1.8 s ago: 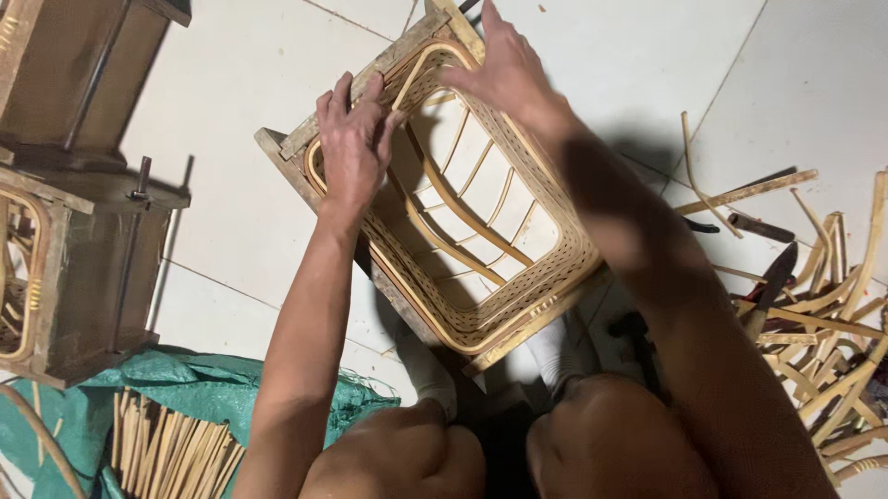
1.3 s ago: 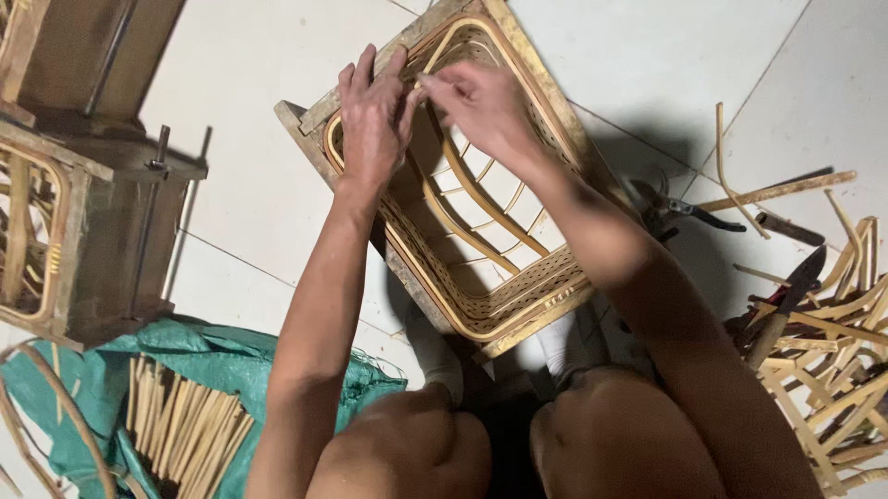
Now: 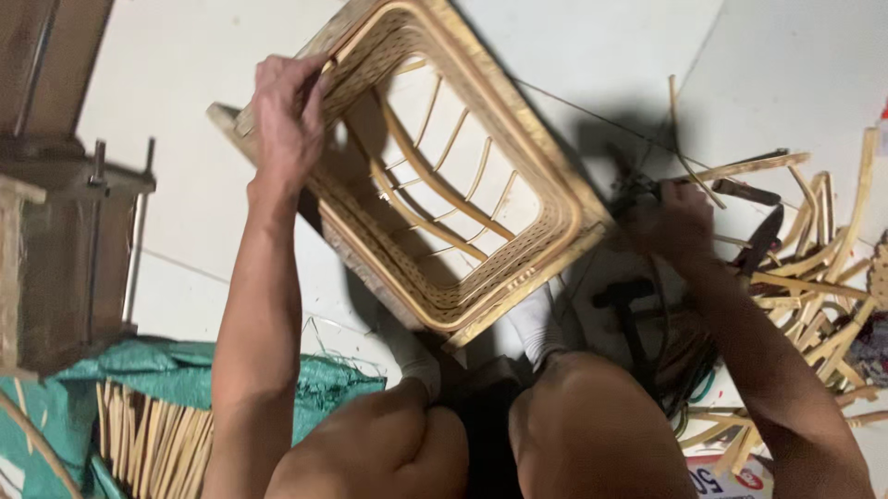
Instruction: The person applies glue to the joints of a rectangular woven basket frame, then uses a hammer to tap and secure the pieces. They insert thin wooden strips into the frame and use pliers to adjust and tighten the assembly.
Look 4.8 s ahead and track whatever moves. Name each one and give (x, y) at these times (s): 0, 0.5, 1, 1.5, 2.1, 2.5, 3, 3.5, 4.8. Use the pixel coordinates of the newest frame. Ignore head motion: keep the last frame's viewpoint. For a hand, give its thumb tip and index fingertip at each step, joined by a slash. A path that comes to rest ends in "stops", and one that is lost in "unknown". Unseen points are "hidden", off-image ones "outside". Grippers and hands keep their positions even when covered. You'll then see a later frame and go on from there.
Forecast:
rectangular woven basket in wooden frame: (423, 166) (406, 165) (404, 169) (401, 172) (405, 167) (411, 172) (401, 169) (397, 160) (404, 186)
pruning shears with orange and black handles: (641, 194) (508, 157) (377, 117) (371, 114) (653, 97) (623, 136) stops
left hand: (324, 77)/(323, 61) (317, 70)/(316, 56) (317, 74)/(313, 60) (318, 78)/(315, 63) (329, 77)/(327, 62) (336, 72)/(320, 73) (342, 80)/(321, 67) (349, 83)/(335, 62) (342, 105)/(328, 117)
right hand: (626, 230)/(662, 185) (491, 209)/(476, 175) (379, 150)/(366, 123) (379, 147)/(375, 132) (651, 129)/(676, 97) (600, 128)/(627, 94) (334, 48)/(345, 63) (342, 46)/(351, 57) (326, 241)/(336, 233)

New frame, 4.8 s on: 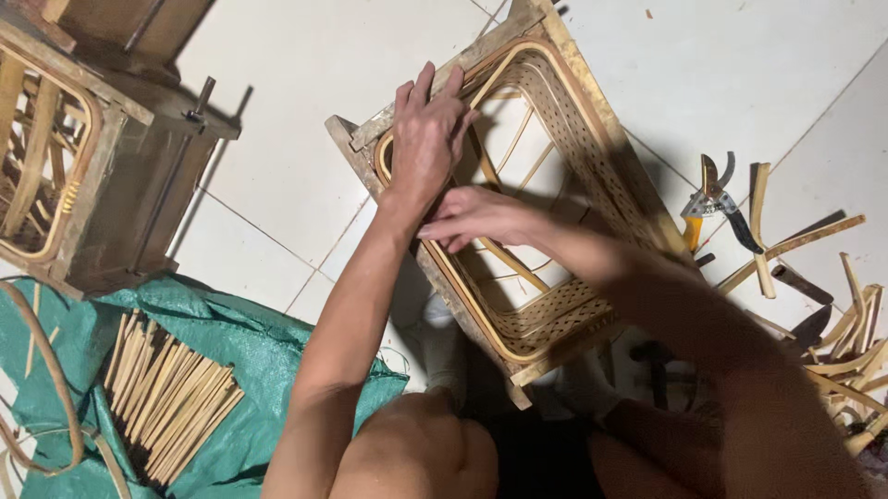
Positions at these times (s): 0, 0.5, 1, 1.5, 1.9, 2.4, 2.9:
rectangular woven basket in wooden frame: (511, 201) (512, 193) (517, 183) (515, 197) (518, 195) (517, 200) (511, 198)
left hand: (472, 116)/(454, 124) (459, 118)/(445, 122) (446, 117)/(439, 114) (447, 121)/(441, 117) (441, 122)/(423, 96) (441, 125)/(429, 98) (440, 118)/(435, 94)
right hand: (427, 238)/(429, 232) (415, 236)/(417, 237) (421, 238)/(431, 238) (420, 237)/(431, 234) (573, 121)/(535, 127) (571, 134)/(538, 130) (567, 140)/(534, 132)

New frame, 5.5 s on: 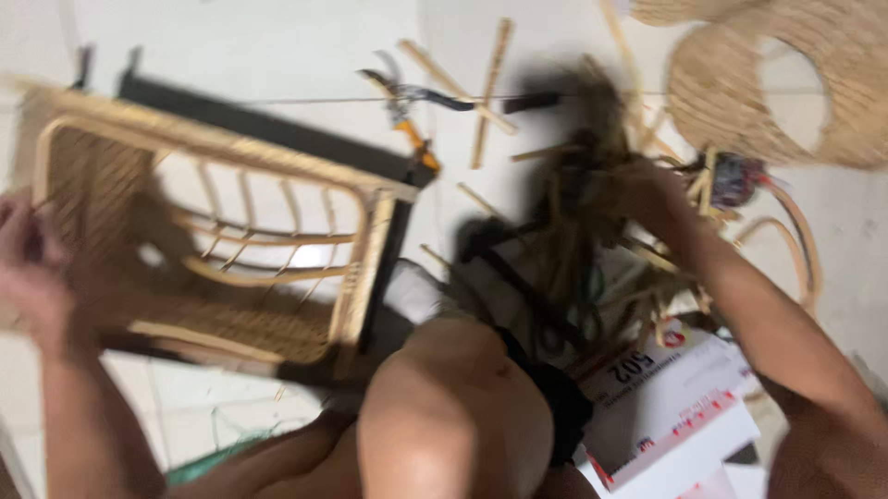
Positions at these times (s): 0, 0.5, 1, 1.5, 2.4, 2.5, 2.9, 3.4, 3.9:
rectangular woven basket in wooden frame: (211, 236) (191, 261) (169, 250) (162, 256) (187, 262) (187, 258) (182, 272) (179, 303) (179, 285)
long curved bamboo strip: (624, 208) (444, 216) (94, 231) (106, 219) (70, 235) (76, 237) (51, 283) stops
left hand: (51, 225)/(44, 202) (29, 240)/(10, 225) (18, 231)/outside (5, 238)/(3, 222) (41, 239)/(17, 201) (41, 243)/(16, 199) (77, 254)/(41, 266) (77, 358)/(61, 398) (76, 387)/(57, 418)
right hand: (612, 202)/(616, 192) (398, 102)/(412, 106) (36, 167)/(77, 171) (59, 162)/(94, 166) (61, 221)/(57, 209) (45, 222)/(34, 206) (292, 248)/(267, 223) (348, 232)/(339, 203) (458, 446)/(436, 405)

